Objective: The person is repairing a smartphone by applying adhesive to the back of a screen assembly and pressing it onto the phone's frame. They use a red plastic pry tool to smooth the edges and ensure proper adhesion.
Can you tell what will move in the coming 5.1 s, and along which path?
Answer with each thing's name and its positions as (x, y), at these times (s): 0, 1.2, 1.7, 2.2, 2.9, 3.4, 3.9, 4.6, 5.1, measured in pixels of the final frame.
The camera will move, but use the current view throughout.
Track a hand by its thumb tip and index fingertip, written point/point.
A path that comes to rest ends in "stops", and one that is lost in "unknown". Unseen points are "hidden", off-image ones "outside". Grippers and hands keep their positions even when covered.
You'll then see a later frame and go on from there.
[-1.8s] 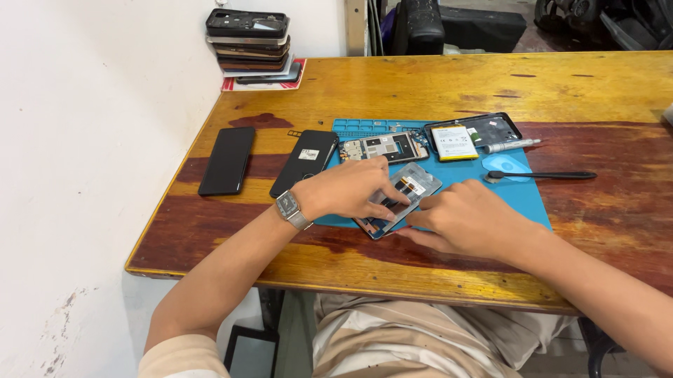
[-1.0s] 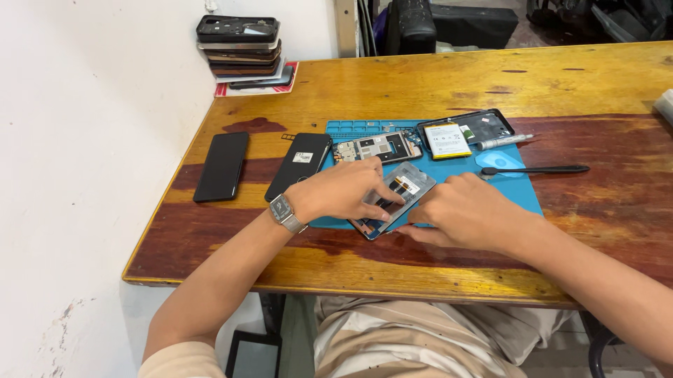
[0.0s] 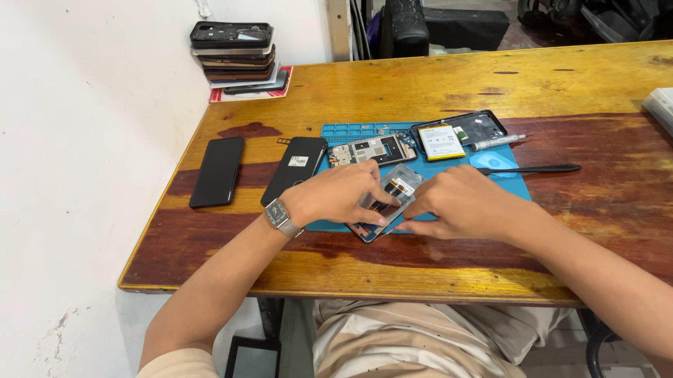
red-handled pry tool: (410, 222) hidden hidden hidden hidden hidden hidden (449, 187) (442, 186)
left hand: (380, 227)/(396, 208) (383, 217)/(401, 207) (384, 241)/(404, 198) (370, 232)/(404, 202) (363, 231)/(401, 205) stops
right hand: (405, 232)/(410, 222) (413, 219)/(411, 208) (423, 208)/(421, 194) (412, 211)/(414, 199) (419, 204)/(429, 190) (415, 207)/(425, 196) (413, 208)/(424, 198) (431, 201)/(447, 194) (423, 203)/(436, 194)

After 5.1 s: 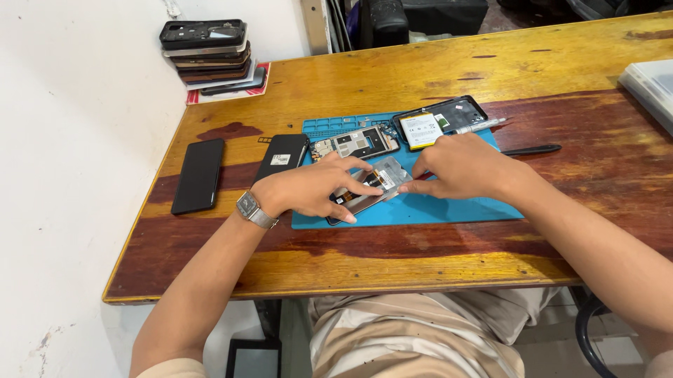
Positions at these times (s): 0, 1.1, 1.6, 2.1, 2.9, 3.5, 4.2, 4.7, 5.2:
red-handled pry tool: (424, 176) (425, 176) (422, 178) (418, 181) (380, 218) (379, 219) (385, 207) (385, 205) (384, 219)
right hand: (405, 195)/(418, 185) (405, 194)/(421, 184) (403, 195)/(417, 187) (400, 201)/(421, 192) (397, 211)/(403, 205) (399, 209)/(398, 204) (401, 203)/(402, 192) (396, 210)/(384, 200) (398, 208)/(397, 201)

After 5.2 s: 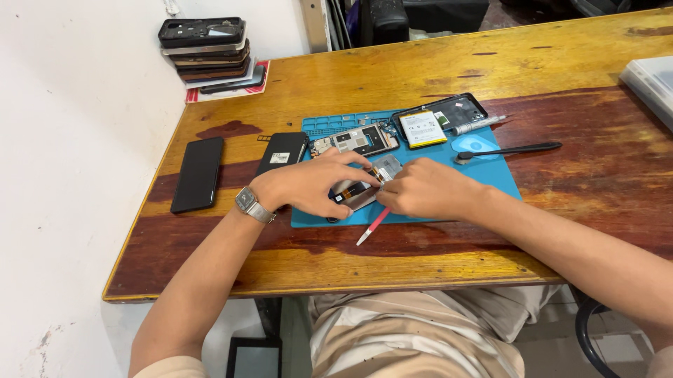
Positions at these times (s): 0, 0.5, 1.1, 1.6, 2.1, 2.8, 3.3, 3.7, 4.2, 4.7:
red-handled pry tool: (383, 215) (383, 214) (390, 197) (413, 150) (421, 158) (445, 162) (443, 164) stops
left hand: (343, 217)/(375, 187) (354, 207)/(371, 178) (354, 207)/(373, 176) (354, 207)/(373, 179) (356, 209)/(378, 180) (380, 220)/(396, 180) stops
right hand: (397, 204)/(396, 197) (397, 197)/(393, 190) (395, 196)/(401, 176) (417, 155)/(416, 147) (411, 177)/(429, 161) (437, 175)/(463, 167) (430, 176)/(463, 176) (426, 180)/(462, 180) (430, 175)/(467, 177) (431, 175)/(464, 177)

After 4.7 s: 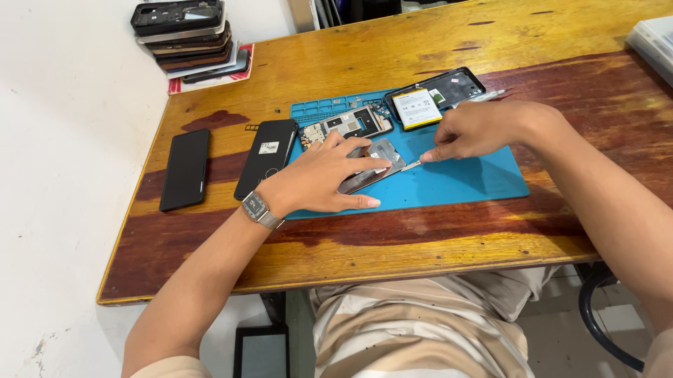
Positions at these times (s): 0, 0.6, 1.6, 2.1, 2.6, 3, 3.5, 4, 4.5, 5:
right hand: (426, 161)/(461, 161) (421, 165)/(458, 165) (418, 158)/(433, 149) (422, 161)/(435, 152) (421, 162)/(436, 155) (418, 171)/(438, 164) (422, 168)/(442, 159) (427, 165)/(446, 157) (430, 165)/(454, 158) (428, 165)/(455, 158)

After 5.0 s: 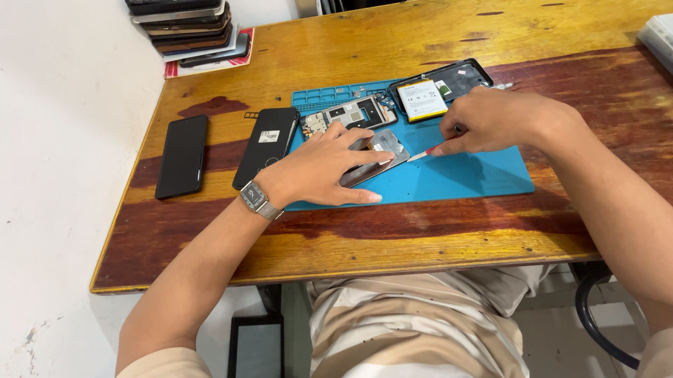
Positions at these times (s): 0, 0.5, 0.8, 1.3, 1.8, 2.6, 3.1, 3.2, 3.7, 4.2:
phone screen assembly: (364, 162) (363, 160) (364, 160) (365, 160) (361, 163) (354, 166) (353, 166) stops
red-handled pry tool: (444, 145) (437, 149) (436, 150) (438, 144) (433, 147) (409, 165) (402, 168) (409, 161) (407, 165) (392, 171)
left hand: (374, 204)/(392, 158) (373, 204)/(391, 157) (374, 204)/(391, 157) (375, 203)/(392, 157) (352, 197)/(363, 156) (339, 195)/(361, 167) (336, 194)/(362, 166) (336, 194)/(363, 166) (333, 196)/(360, 166) (331, 196)/(360, 167)
right hand: (433, 157)/(461, 151) (426, 161)/(448, 156) (426, 162)/(450, 159) (425, 157)/(439, 149) (418, 162)/(432, 153) (389, 175)/(406, 170) (384, 179)/(404, 169) (391, 175)/(410, 166) (387, 176)/(404, 167) (373, 187)/(391, 175)

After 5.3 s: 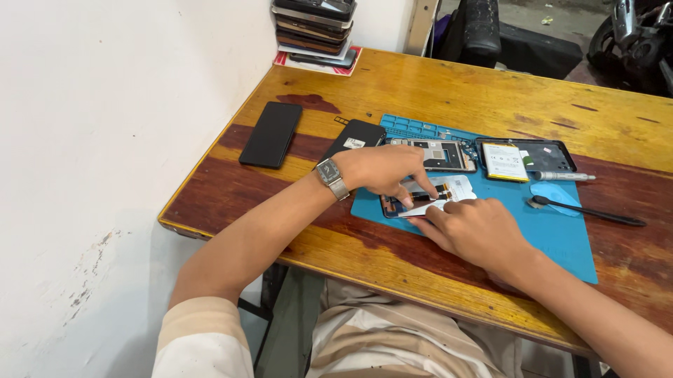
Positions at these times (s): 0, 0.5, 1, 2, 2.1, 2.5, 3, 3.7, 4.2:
phone screen assembly: (428, 195) (431, 200) (438, 190) (443, 167) (441, 169) (438, 178) (438, 183) (447, 187) (448, 185)
red-handled pry tool: hidden (454, 219) (521, 175) (539, 161) (551, 160) (547, 160) (559, 171) (571, 189) (570, 187)
left hand: (407, 210)/(438, 198) (425, 227)/(421, 169) (438, 219)/(430, 180) (465, 167)/(462, 157) (467, 167)/(463, 159) (468, 156)/(464, 159) (468, 156)/(469, 160) (474, 158)/(475, 159) (475, 156)/(481, 159)
right hand: (417, 226)/(437, 221) (448, 231)/(464, 220) (496, 160)/(502, 174) (521, 159)/(496, 168) (534, 150)/(503, 159) (507, 160)/(494, 153) (506, 163)/(512, 161) (521, 162)/(518, 158) (510, 164)/(509, 153)

